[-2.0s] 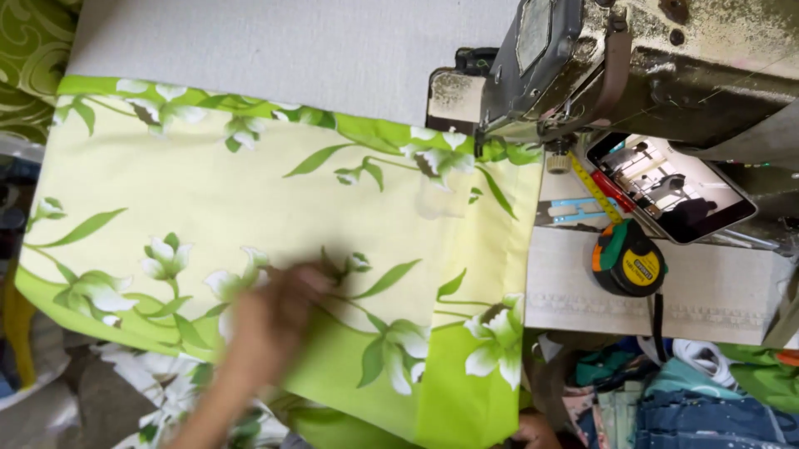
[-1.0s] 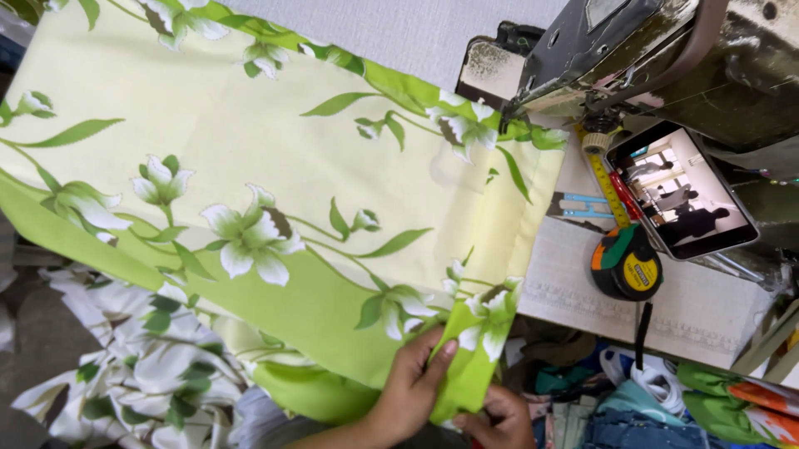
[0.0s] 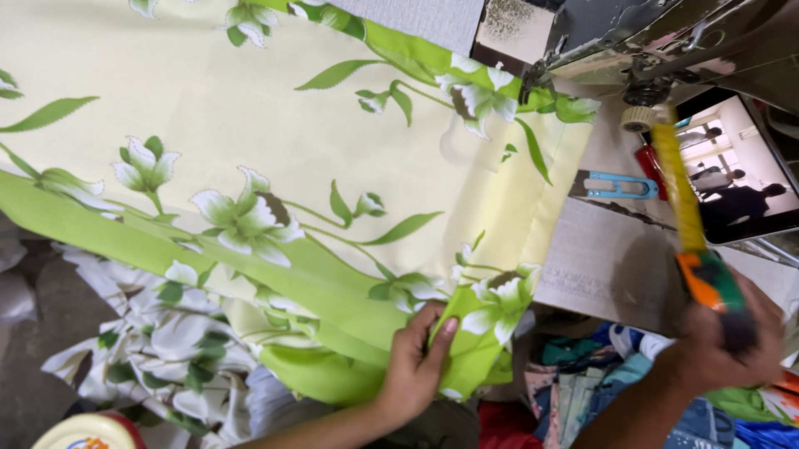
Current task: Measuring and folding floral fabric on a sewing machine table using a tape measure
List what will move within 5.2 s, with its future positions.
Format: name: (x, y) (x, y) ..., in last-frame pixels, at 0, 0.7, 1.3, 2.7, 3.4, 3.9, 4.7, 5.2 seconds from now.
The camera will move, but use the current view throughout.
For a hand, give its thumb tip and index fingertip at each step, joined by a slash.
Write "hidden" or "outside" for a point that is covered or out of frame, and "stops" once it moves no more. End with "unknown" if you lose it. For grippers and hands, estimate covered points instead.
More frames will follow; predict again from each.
green and cream floral fabric: (290, 187) (295, 189) (295, 187) (314, 174) (316, 140) (318, 113) (317, 110) (307, 121)
black, green and orange tape measure: (717, 297) (658, 294) (655, 297) (665, 272) stops
left hand: (453, 320)/(452, 337) (452, 323)/(451, 344) (452, 323)/(454, 340) (143, 137)/(129, 63) (156, 42)/outside outside outside outside
right hand: (695, 309)/(735, 281) (686, 309)/(678, 276) (679, 313)/(674, 277) (458, 284)/(483, 268) (473, 252)/(490, 245) (482, 220)/(504, 206) (490, 169)/(516, 147) (496, 163)/(527, 139)

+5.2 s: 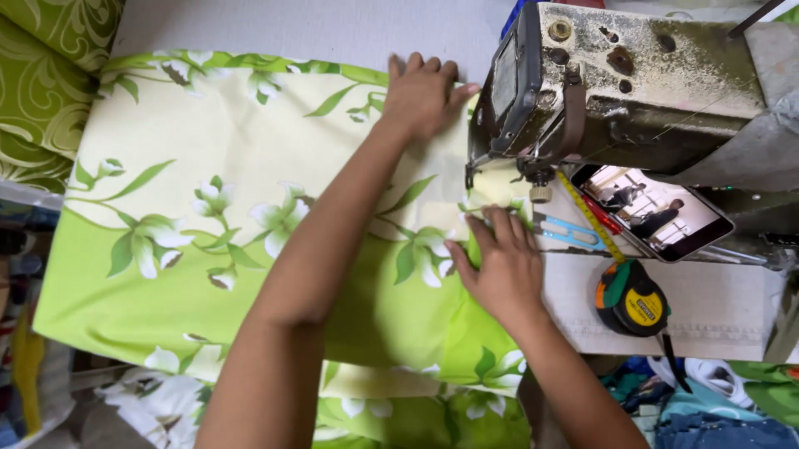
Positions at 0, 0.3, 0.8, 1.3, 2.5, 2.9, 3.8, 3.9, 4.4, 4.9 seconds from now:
green and cream floral fabric: (300, 243) (296, 247) (290, 270) (289, 260) (292, 252) (295, 234) (308, 257) (303, 264) (305, 264) (301, 273)
light blue thread snips: (564, 231) (564, 231) (549, 216) (460, 262) (573, 261) (555, 235) stops
left hand: (483, 85)/(461, 80) (451, 81)/(430, 93) (415, 143)/(407, 111) (378, 133)/(373, 132) (444, 131)/(445, 93) (252, 160)/(228, 123) (443, 423)/(447, 369) (458, 406)/(456, 364) (476, 391)/(480, 376) (466, 384)/(479, 394)
right hand: (449, 242)/(470, 217) (525, 245)/(515, 238) (556, 233)/(563, 205) (466, 251)/(446, 250) (565, 274)/(582, 240) (539, 366)/(548, 367) outside/(486, 439) outside/(488, 437) outside/(479, 422) (587, 333)/(637, 308)

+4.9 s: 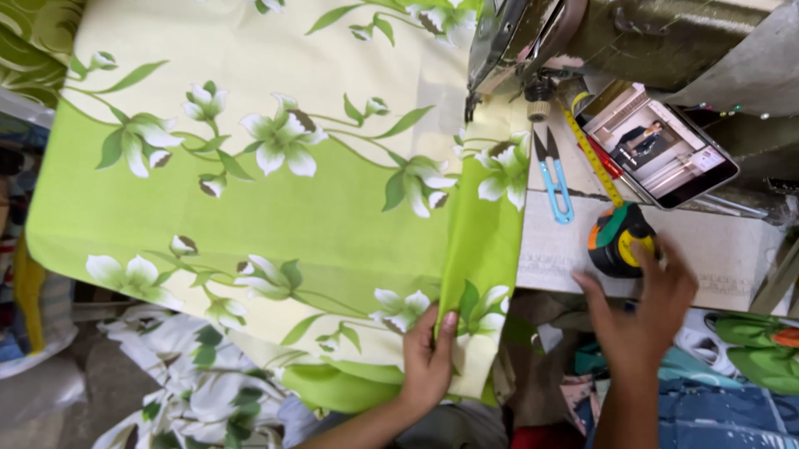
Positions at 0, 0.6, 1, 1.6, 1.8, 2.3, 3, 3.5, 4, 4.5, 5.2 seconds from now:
green and cream floral fabric: (287, 193) (277, 197) (276, 200) (277, 200) (277, 200) (277, 197) (286, 158) (296, 137) (305, 114) (318, 94) (341, 59)
black, green and orange tape measure: (621, 241) (642, 292) (632, 281) (633, 284) (634, 284) (627, 246) (635, 242) stops
left hand: (450, 315)/(462, 327) (451, 320)/(474, 311) (443, 313)/(458, 306) (463, 320)/(472, 298) (450, 311)/(470, 298) (452, 321)/(468, 302) (420, 77)/(434, 70) (458, 74)/(467, 72) (462, 60)/(480, 48) (473, 16)/outside outside
right hand: (579, 273)/(633, 246) (644, 326)/(650, 271) (640, 309)/(638, 263) (644, 312)/(638, 268) (645, 309)/(639, 266) (577, 260)/(617, 242) (427, 307)/(453, 275) (434, 294)/(460, 269) (451, 258)/(466, 240) (457, 220)/(474, 203) (450, 178)/(475, 152)

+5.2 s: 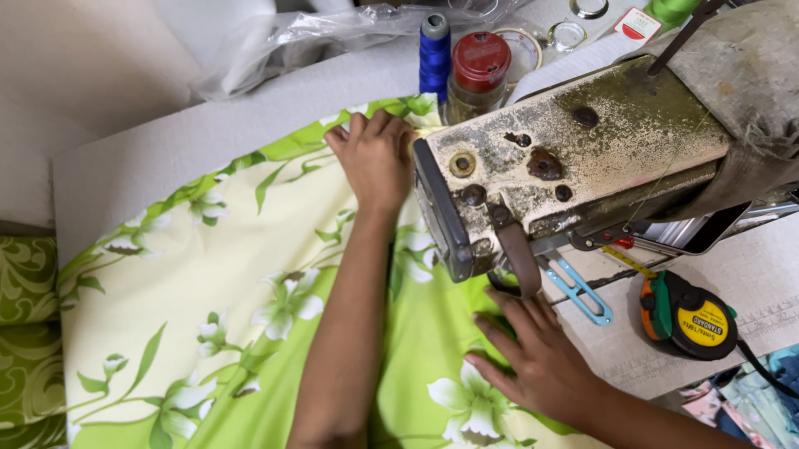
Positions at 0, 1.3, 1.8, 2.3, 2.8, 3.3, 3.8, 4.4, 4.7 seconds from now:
green and cream floral fabric: (306, 306) (295, 357) (308, 375) (324, 396) (334, 445) outside outside outside outside
black, green and orange tape measure: (687, 317) (687, 317) (687, 317) (687, 317) (687, 317) (687, 317) (768, 345) (710, 336) (733, 345)
left hand: (407, 126)/(410, 128) (161, 392)/(106, 351) (180, 279)/(174, 269) outside outside outside outside outside outside

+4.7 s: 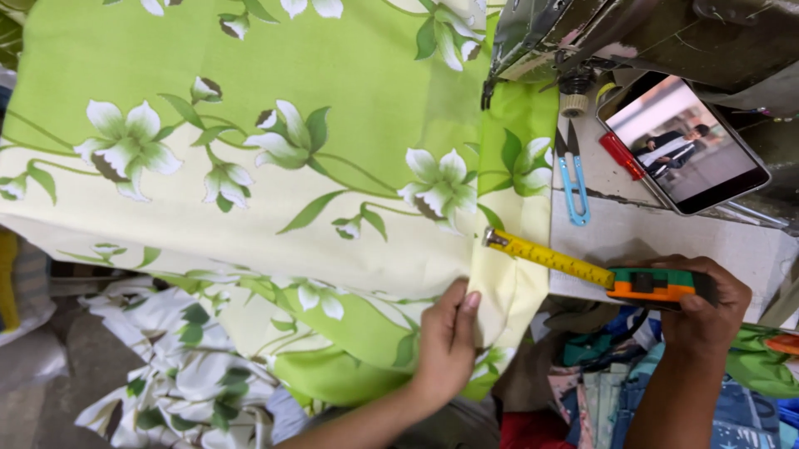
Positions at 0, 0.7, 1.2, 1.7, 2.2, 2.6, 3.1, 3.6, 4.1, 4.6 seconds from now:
green and cream floral fabric: (287, 193) (289, 191) (290, 191) (289, 187) (288, 188) (294, 161) (297, 113) (296, 88) (305, 57) (313, 17)
black, green and orange tape measure: (659, 287) (654, 275) (651, 286) (646, 287) (625, 258) stops
left hand: (475, 294)/(478, 319) (460, 294)/(463, 315) (456, 296)/(462, 313) (456, 301)/(468, 299) (456, 299)/(464, 293) (452, 302)/(458, 290) (484, 58)/(496, 31) (480, 47)/(489, 41) (509, 3)/outside outside
right hand: (680, 296)/(668, 269) (658, 280)/(662, 257) (654, 295)/(652, 268) (649, 297)/(642, 269) (576, 254)/(629, 239) (457, 296)/(471, 257) (445, 291)/(467, 258) (444, 277)/(464, 240) (446, 249)/(469, 214) (449, 214)/(477, 170)

